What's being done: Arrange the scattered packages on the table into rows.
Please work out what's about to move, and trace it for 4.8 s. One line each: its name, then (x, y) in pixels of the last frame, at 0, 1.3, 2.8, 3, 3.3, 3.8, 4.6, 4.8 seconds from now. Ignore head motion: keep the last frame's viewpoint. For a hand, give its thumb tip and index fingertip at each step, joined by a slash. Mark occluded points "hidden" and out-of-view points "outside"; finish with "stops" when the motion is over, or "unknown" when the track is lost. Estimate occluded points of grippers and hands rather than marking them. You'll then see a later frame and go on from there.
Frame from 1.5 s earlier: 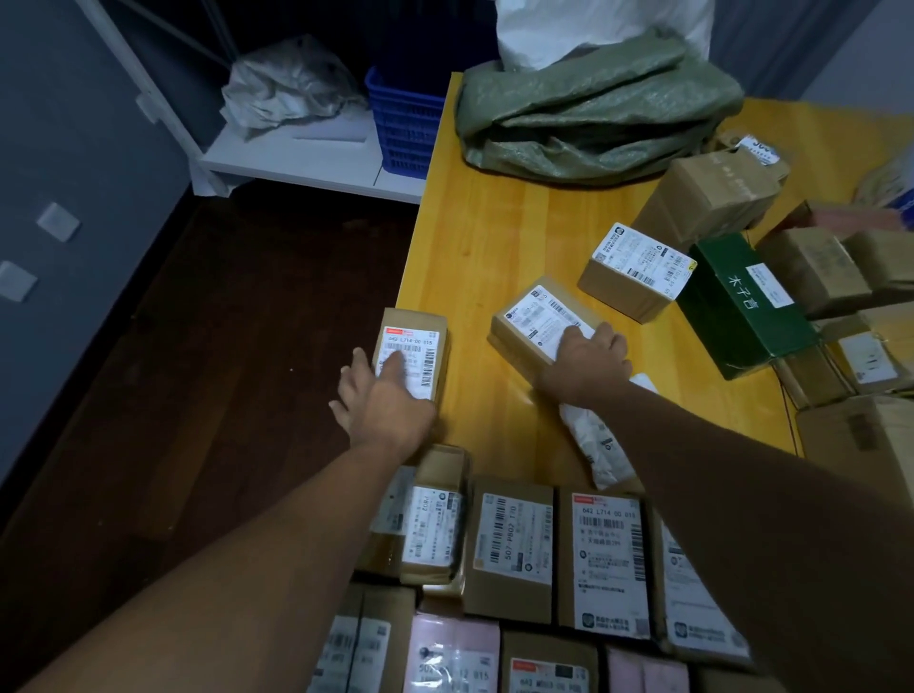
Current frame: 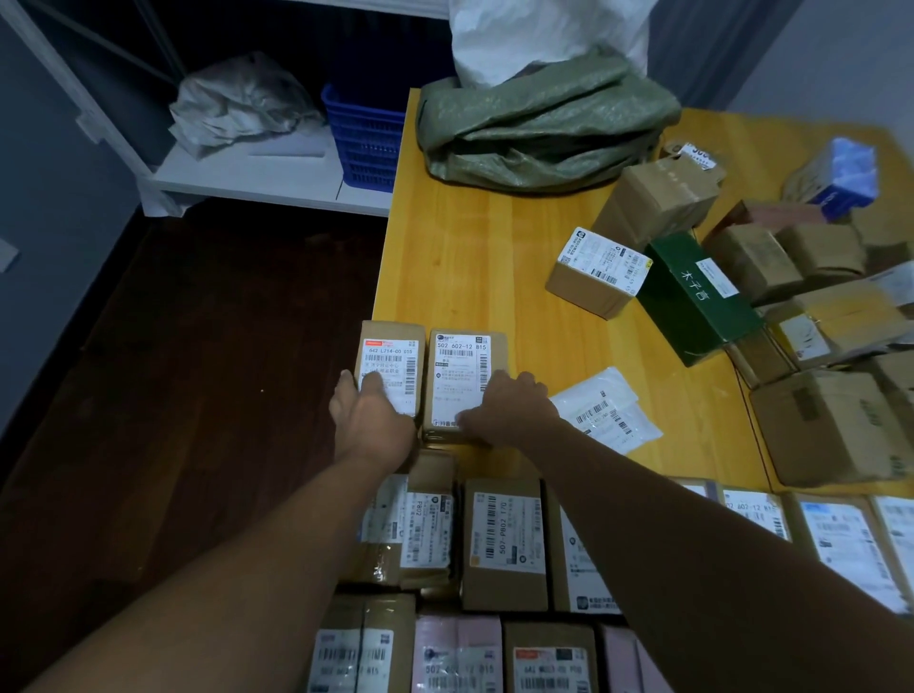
white plastic mailer: (607, 412) (607, 412) (611, 321) (588, 298) (572, 296) (524, 272) (439, 287) (435, 303)
green box: (697, 297) (697, 297) (705, 330) (707, 344) (660, 357) (616, 374) (561, 386) (556, 388)
left hand: (391, 414)/(381, 376) (469, 359)/(466, 326) (541, 325)/(537, 319) (527, 299)/(507, 285) (515, 292)/(505, 280) (466, 262)/(479, 236) (393, 257)/(413, 247) (390, 270)/(403, 251)
right hand: (459, 415)/(497, 380) (562, 384)/(574, 363) (688, 372)/(744, 336) (676, 398)/(747, 361) (643, 409)/(701, 376) (591, 416)/(662, 367) (529, 362)/(585, 324) (524, 365)/(581, 326)

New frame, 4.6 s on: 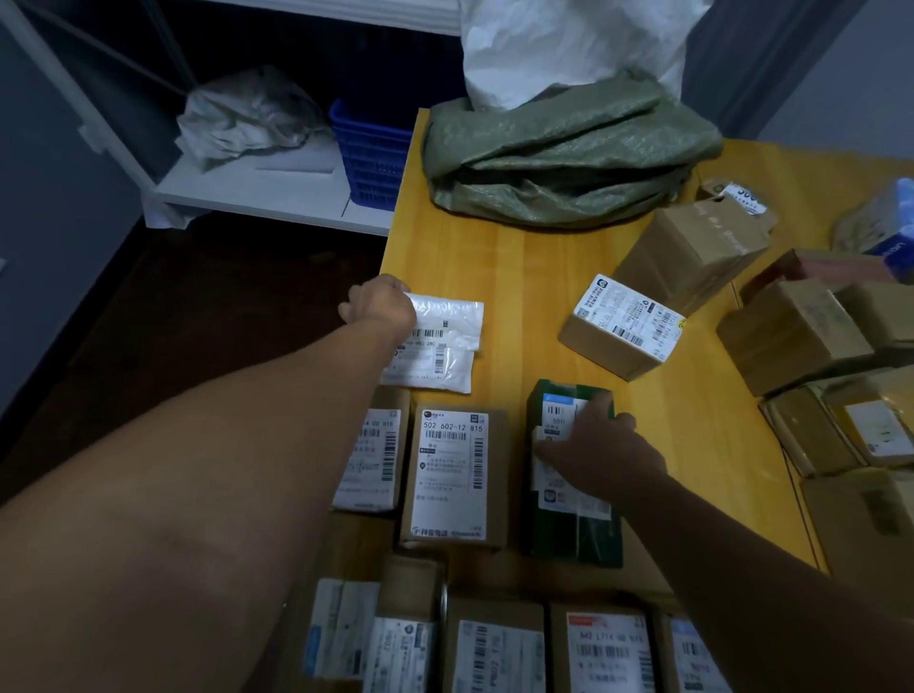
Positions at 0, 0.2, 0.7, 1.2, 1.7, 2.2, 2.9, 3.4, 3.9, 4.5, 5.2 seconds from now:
white plastic mailer: (433, 343) (428, 358) (422, 358) (406, 353) stops
green box: (574, 472) (568, 472) (564, 473) (560, 470) (554, 488) (549, 495) (545, 482) stops
brown box printed 4020: (865, 529) (865, 529) (865, 529) (865, 529) (865, 529) (865, 529) (865, 529) (853, 503) (827, 500) (754, 503) (742, 499)
left hand: (380, 306)/(405, 291) (376, 319)/(395, 295) (439, 383)/(443, 377) (436, 395)/(435, 388) (474, 420)/(472, 379) (476, 437)/(484, 388) (714, 571)/(697, 507) outside/(860, 552) outside/(861, 520) (858, 591)/(796, 522) (809, 580)/(772, 536)
right hand: (536, 440)/(605, 393) (529, 444)/(599, 395) (526, 447)/(587, 396) (522, 444)/(588, 389) (526, 477)/(575, 406) (551, 500)/(572, 447) (798, 615)/(825, 585) outside outside outside (827, 575)/(876, 517)

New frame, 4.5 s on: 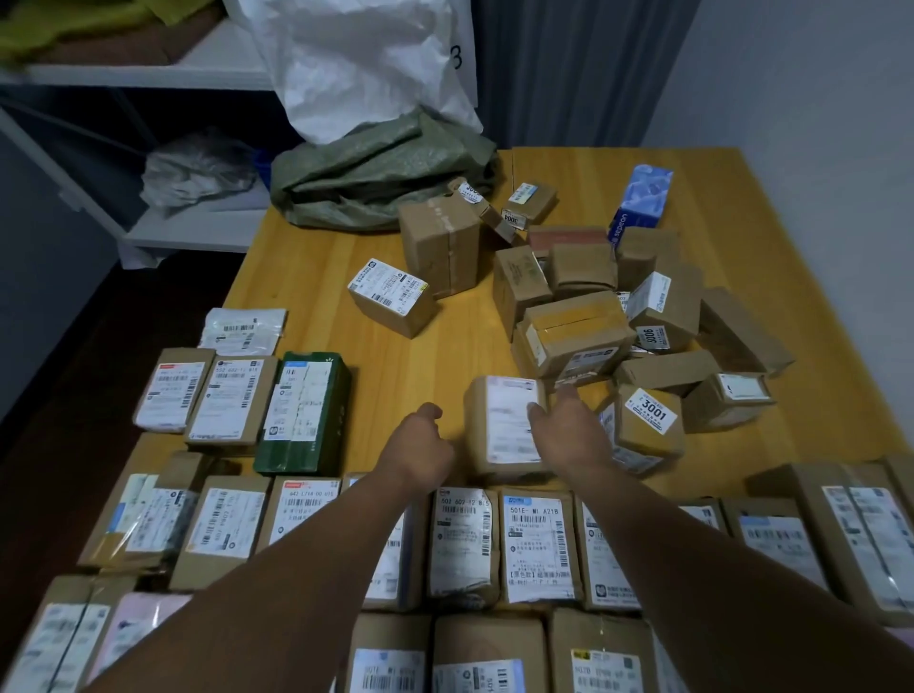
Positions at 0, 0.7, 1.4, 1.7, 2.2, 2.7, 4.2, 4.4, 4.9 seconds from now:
brown box printed 4020: (506, 426) (486, 420) (448, 428) (430, 405) (411, 400) (377, 418) (363, 425) stops
small brown box with 3001 sticker: (643, 427) (643, 427) (643, 427) (643, 427) (643, 427) (643, 427) (643, 427) (637, 418) (585, 428)
left hand: (447, 442)/(436, 408) (432, 443)/(432, 424) (309, 429)/(315, 399) (298, 449)/(307, 405) (299, 446)/(311, 407) (296, 444)/(312, 406) (425, 431)/(440, 399) (473, 436)/(480, 391) (480, 445)/(473, 412)
right hand: (534, 405)/(555, 400) (454, 442)/(519, 408) (396, 432)/(450, 389) (384, 426)/(403, 384) (395, 442)/(386, 389) (369, 418)/(371, 384) (544, 432)/(579, 406) (594, 419)/(636, 398) (566, 422)/(631, 380)

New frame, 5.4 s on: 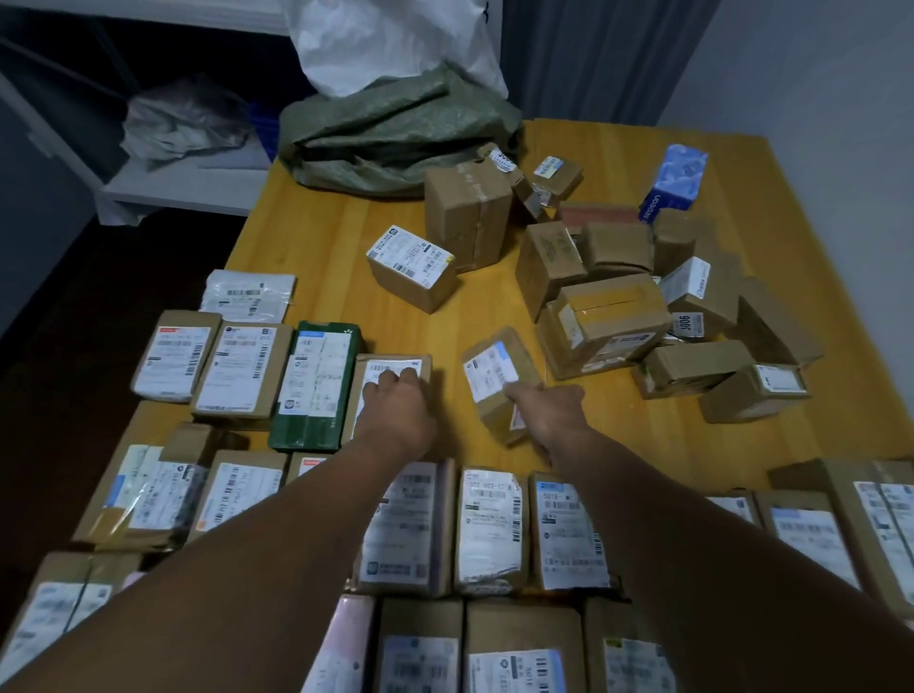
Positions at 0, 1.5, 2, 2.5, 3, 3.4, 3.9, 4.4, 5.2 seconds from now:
small brown box with 3001 sticker: (503, 383) (467, 416) (459, 394) stops
brown box with yellow tape: (607, 321) (607, 321) (602, 323) (595, 323) (587, 329) (574, 353) (558, 374) (549, 391) (551, 379)
left hand: (418, 404)/(410, 378) (472, 385)/(476, 359) (511, 379)/(511, 348) (502, 378)/(505, 342) (498, 375)/(495, 347) (515, 384)/(517, 359) (538, 386)/(544, 377) (532, 393)/(524, 360) (465, 388)/(464, 375)
right hand: (502, 396)/(546, 402) (565, 391)/(586, 366) (595, 349)/(604, 283) (610, 335)/(594, 272) (589, 354)/(588, 278) (579, 348)/(572, 356) (595, 365)/(561, 364) (605, 356)/(590, 353) (553, 356)/(560, 378)

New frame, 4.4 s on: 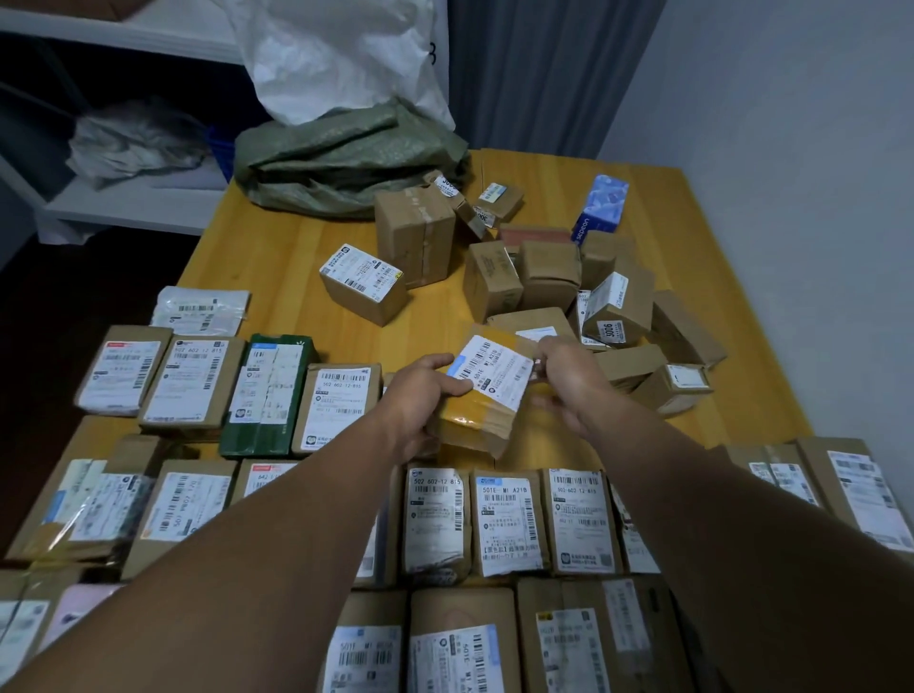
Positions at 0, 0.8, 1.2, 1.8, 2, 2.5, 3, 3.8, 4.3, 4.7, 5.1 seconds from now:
brown box with yellow tape: (487, 389) (494, 379) (475, 406) (478, 416) stops
brown box with blue-marked wraparound label: (533, 330) (533, 330) (533, 330) (533, 330) (533, 330) (557, 320) (565, 328) (550, 391) (536, 396) (534, 406) (530, 409)
left hand: (468, 389)/(463, 361) (412, 390)/(412, 378) (419, 418)/(418, 395) (442, 403)/(445, 384) (477, 393)/(475, 367) (523, 363)/(510, 352) (526, 362)/(512, 339) (497, 408)/(496, 415) (452, 428)/(447, 382) (431, 427)/(435, 395) (436, 422)/(438, 396)
right hand: (532, 355)/(520, 353) (491, 358)/(500, 379) (486, 403)/(488, 419) (523, 412)/(528, 414) (556, 388)/(554, 383) (560, 361)/(575, 339) (581, 338)/(581, 310) (556, 384)/(546, 358) (502, 409)/(557, 368) (496, 427)/(566, 376) (495, 427)/(570, 377)

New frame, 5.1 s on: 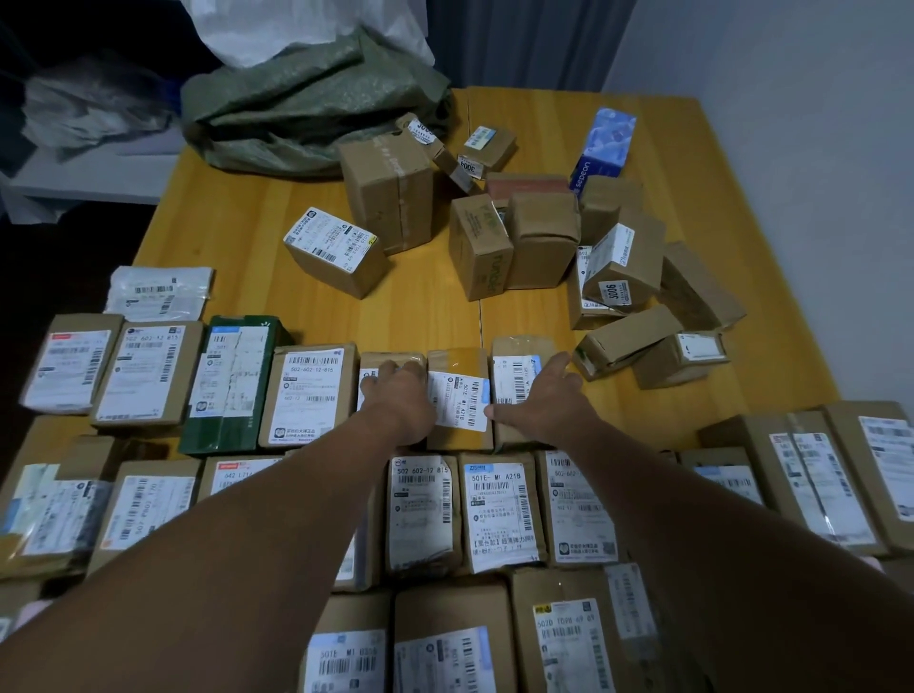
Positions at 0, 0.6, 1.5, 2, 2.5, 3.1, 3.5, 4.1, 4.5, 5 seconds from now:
small brown box with yellow-marked label: (681, 359) (681, 359) (664, 358) (624, 392) (605, 360) (602, 349) (612, 348) (583, 396) (572, 405) (633, 417)
left hand: (418, 407)/(421, 377) (474, 387)/(472, 342) (560, 373)/(534, 357) (582, 371)/(561, 371) (595, 348)/(582, 355) (591, 360)/(612, 368) (597, 374)/(630, 388) (536, 400)/(537, 376) (549, 406)/(525, 379) (555, 414)/(518, 377)
right hand: (484, 410)/(569, 349) (558, 419)/(604, 369) (679, 368)/(693, 327) (659, 365)/(667, 371) (671, 344)/(657, 360) (694, 338)/(667, 339) (663, 361)/(646, 344) (609, 383)/(612, 393) (595, 392)/(602, 401) (657, 405)/(670, 400)

